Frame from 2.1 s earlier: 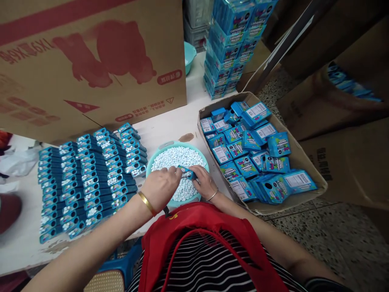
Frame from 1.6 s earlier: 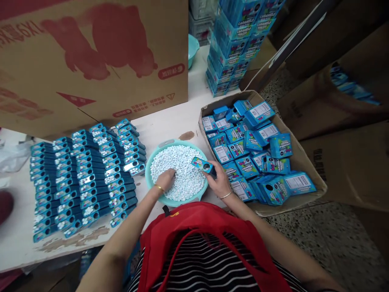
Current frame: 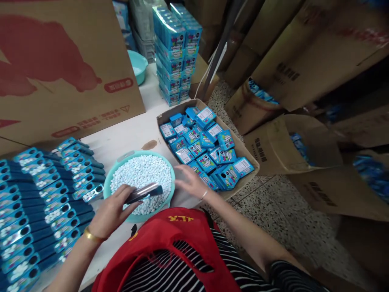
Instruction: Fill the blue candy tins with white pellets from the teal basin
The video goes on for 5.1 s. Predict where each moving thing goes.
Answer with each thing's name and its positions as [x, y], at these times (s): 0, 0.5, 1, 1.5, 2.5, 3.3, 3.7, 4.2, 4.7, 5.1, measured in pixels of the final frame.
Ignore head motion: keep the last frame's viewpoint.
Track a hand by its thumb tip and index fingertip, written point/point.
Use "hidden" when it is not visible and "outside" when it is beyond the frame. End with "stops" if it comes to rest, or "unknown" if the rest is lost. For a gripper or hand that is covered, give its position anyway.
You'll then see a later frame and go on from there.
narrow metal scoop: [142, 192] [80, 222] [102, 205] [147, 193] [140, 189] [142, 191] [135, 190] [140, 185] [144, 188] [138, 190]
blue candy tin: [148, 194] [82, 235] [87, 210] stops
blue candy tin: [229, 176] [222, 176] [182, 198] [173, 192] [149, 187] [164, 176] [151, 183] [150, 184] [163, 175] [159, 177]
left hand: [139, 202]/[138, 194] [85, 233]/[78, 233] [98, 220]/[99, 215] [147, 200]/[151, 196] [128, 195]/[130, 197] [143, 195]/[145, 192] [128, 198]/[129, 195] [125, 193]/[128, 192] [144, 193]/[147, 190] [132, 198]/[133, 192]
right hand: [180, 181]/[177, 169] [222, 185]/[217, 170] [182, 188]/[184, 179] [176, 190]/[178, 181] [160, 191]/[151, 183] [167, 182]/[167, 172] [163, 187]/[154, 179] [161, 188]/[152, 181] [168, 180]/[167, 171] [167, 182]/[162, 173]

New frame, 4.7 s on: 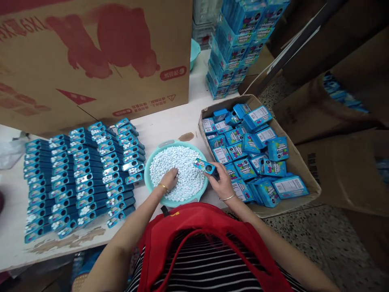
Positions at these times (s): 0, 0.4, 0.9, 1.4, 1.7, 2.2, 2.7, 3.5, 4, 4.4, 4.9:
narrow metal scoop: [177, 174] [177, 175] [188, 170] [172, 175] [176, 175] [182, 175] [184, 178] [128, 191] [137, 186] [162, 197] [177, 180]
blue candy tin: [205, 167] [201, 169] [192, 174] [207, 166] [207, 168] [192, 173] [192, 177] [144, 193] [133, 191] [134, 186] [134, 186]
blue candy tin: [274, 168] [274, 168] [274, 168] [274, 168] [274, 168] [274, 168] [274, 168] [277, 165] [274, 161] [215, 204] [216, 197]
left hand: [176, 178]/[179, 176] [171, 180]/[172, 175] [177, 176]/[179, 176] [170, 179]/[173, 177] [175, 180]/[176, 176] [172, 180]/[173, 179] [172, 181]/[175, 182] [134, 199]/[135, 191] [134, 194]/[132, 186] [158, 201]/[160, 200] [180, 181]/[180, 178]
right hand: [208, 174]/[208, 164] [205, 175]/[202, 165] [197, 178]/[189, 169] [209, 173]/[208, 164] [207, 175]/[208, 166] [199, 180]/[192, 170] [195, 181]/[192, 173] [276, 163]/[285, 162] [265, 166]/[268, 154] [230, 192]/[210, 188] [220, 202]/[211, 189]

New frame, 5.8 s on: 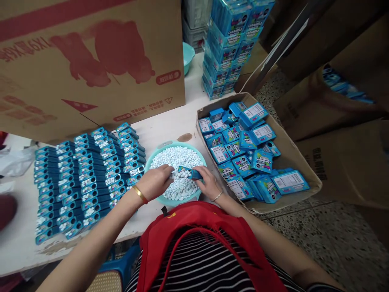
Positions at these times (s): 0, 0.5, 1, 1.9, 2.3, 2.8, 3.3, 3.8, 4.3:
narrow metal scoop: [179, 174] [165, 168] [174, 173] [182, 172] [169, 175] [174, 174] [184, 170] [172, 180] [174, 180]
blue candy tin: [189, 173] [191, 171] [204, 167] [188, 172] [200, 167] [200, 168] [189, 174] [198, 168] [199, 170]
left hand: [172, 179]/[173, 175] [159, 175]/[159, 174] [175, 177]/[176, 175] [168, 174]/[171, 176] [168, 178]/[171, 176] [169, 179]/[170, 174] [172, 176]/[178, 172] [168, 184]/[171, 183] [168, 184]/[170, 179]
right hand: [197, 179]/[191, 170] [198, 176]/[194, 168] [206, 174]/[208, 165] [196, 178]/[190, 169] [204, 173]/[203, 164] [204, 174]/[202, 165] [195, 178]/[188, 170] [203, 174]/[202, 166] [203, 176]/[201, 167]

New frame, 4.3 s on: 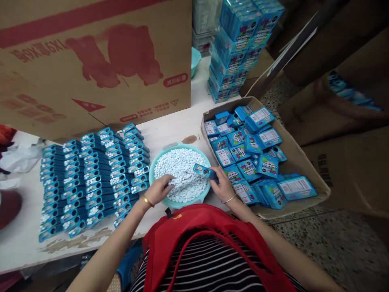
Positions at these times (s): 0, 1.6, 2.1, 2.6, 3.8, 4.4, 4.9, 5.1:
narrow metal scoop: [180, 181] [138, 198] [167, 201] [184, 182] [191, 175] [168, 171] [180, 176] [178, 176]
blue candy tin: [205, 172] [146, 202] [141, 195] stops
blue candy tin: [268, 165] [269, 161] [269, 161] hidden [199, 175] [200, 173] [209, 171] [206, 171]
left hand: [174, 185]/[175, 180] [142, 205]/[138, 202] [161, 205]/[164, 204] [184, 186]/[185, 185] [180, 180]/[182, 178] [163, 175]/[166, 174] [178, 179]/[180, 176] [173, 181]/[174, 177]
right hand: [210, 178]/[208, 169] [263, 166]/[264, 152] [258, 166]/[272, 149] unknown

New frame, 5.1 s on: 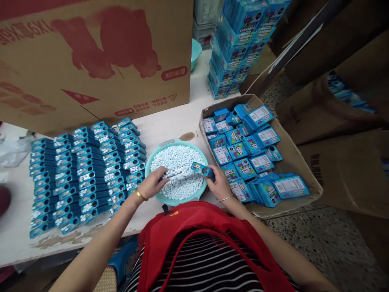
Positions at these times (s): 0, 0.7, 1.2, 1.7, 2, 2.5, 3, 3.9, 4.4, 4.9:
narrow metal scoop: [174, 174] [184, 171] [178, 174] [177, 177] [187, 173] [173, 178] [181, 176] [181, 169] [176, 178] [184, 181]
blue candy tin: [202, 170] [194, 173] [202, 169] [194, 172] [191, 176] [202, 169] [206, 166] [194, 174] [202, 168] [191, 177]
left hand: [169, 179]/[170, 175] [170, 175]/[173, 175] [177, 180]/[181, 175] [169, 182]/[173, 178] [175, 179]/[179, 178] [169, 181]/[173, 180] [176, 181]/[178, 177] [169, 176]/[172, 175] [173, 185]/[174, 182] [173, 187]/[177, 188]
right hand: [206, 176]/[205, 168] [201, 178]/[195, 169] [205, 176]/[206, 167] [202, 179]/[197, 170] [197, 181]/[191, 172] [205, 175]/[205, 166] [205, 173]/[209, 165] [196, 179]/[195, 171] [202, 176]/[206, 167] [197, 182]/[193, 173]

